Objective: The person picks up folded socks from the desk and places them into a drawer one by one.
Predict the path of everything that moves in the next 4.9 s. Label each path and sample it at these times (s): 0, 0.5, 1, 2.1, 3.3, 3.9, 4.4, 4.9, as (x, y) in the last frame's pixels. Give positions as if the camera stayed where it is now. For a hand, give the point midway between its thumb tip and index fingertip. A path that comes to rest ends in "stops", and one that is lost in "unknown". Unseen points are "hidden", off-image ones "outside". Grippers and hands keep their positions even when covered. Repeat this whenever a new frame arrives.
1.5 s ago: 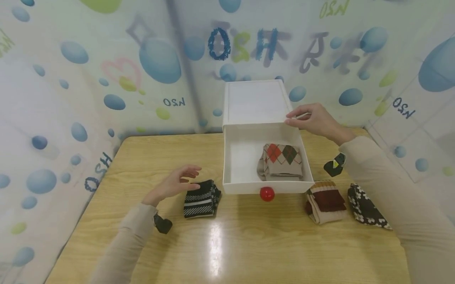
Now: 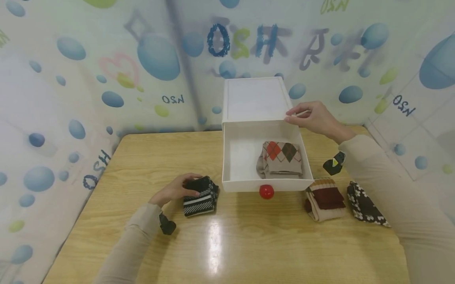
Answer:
black and white striped folded socks: (200, 196) (200, 197) (200, 194) (193, 179) (189, 163) (210, 153) (224, 144) (237, 143)
left hand: (197, 185) (196, 184) (196, 182) (181, 167) (175, 147) (202, 133) (218, 123) (233, 124)

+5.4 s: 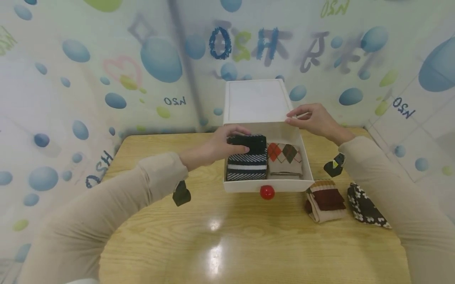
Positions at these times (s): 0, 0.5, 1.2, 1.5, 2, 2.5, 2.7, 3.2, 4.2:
left hand: (246, 142) (248, 146) (252, 149) (252, 145) (249, 138) (248, 134) (246, 132) (246, 160) (257, 204)

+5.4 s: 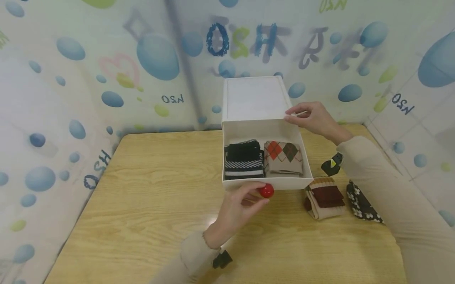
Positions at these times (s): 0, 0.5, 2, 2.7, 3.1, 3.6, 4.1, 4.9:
white drawer with red knob: (264, 155) (265, 154) (262, 139) (260, 133) stops
left hand: (263, 194) (262, 191) (260, 153) (258, 140) (257, 136) (256, 133) (253, 131) (233, 115)

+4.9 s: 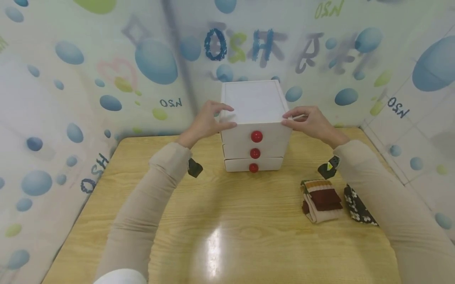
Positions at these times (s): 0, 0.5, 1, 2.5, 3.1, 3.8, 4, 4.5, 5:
white drawer with red knob: (255, 151) (255, 151) (255, 151) (254, 151) (254, 152) (257, 162) (258, 166) (259, 171) (259, 172)
right hand: (280, 120) (279, 120) (280, 120) (252, 155) (250, 156) (254, 181) (256, 188) (260, 201) (260, 205)

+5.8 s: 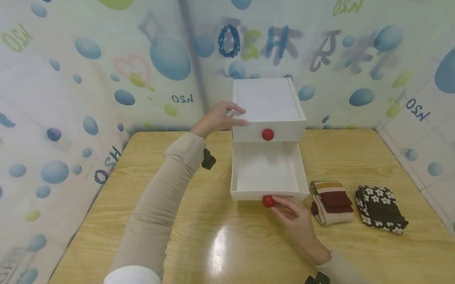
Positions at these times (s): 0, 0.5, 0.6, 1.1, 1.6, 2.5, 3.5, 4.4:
right hand: (269, 206) (286, 204) (292, 200) (328, 172) (326, 177) (323, 184) (324, 183) (328, 183)

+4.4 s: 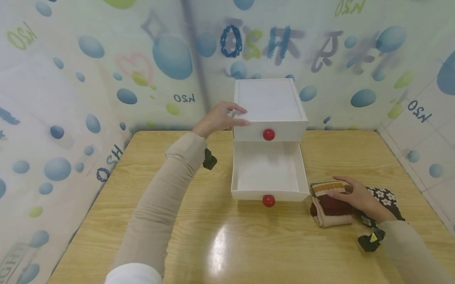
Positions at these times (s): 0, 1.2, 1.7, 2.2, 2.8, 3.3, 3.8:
maroon, beige and mustard folded socks: (331, 204) (331, 205) (334, 198) (342, 188) (346, 170) (335, 159) (296, 157)
right hand: (328, 184) (331, 185) (334, 179) (342, 171) (343, 153) (328, 142) (290, 139)

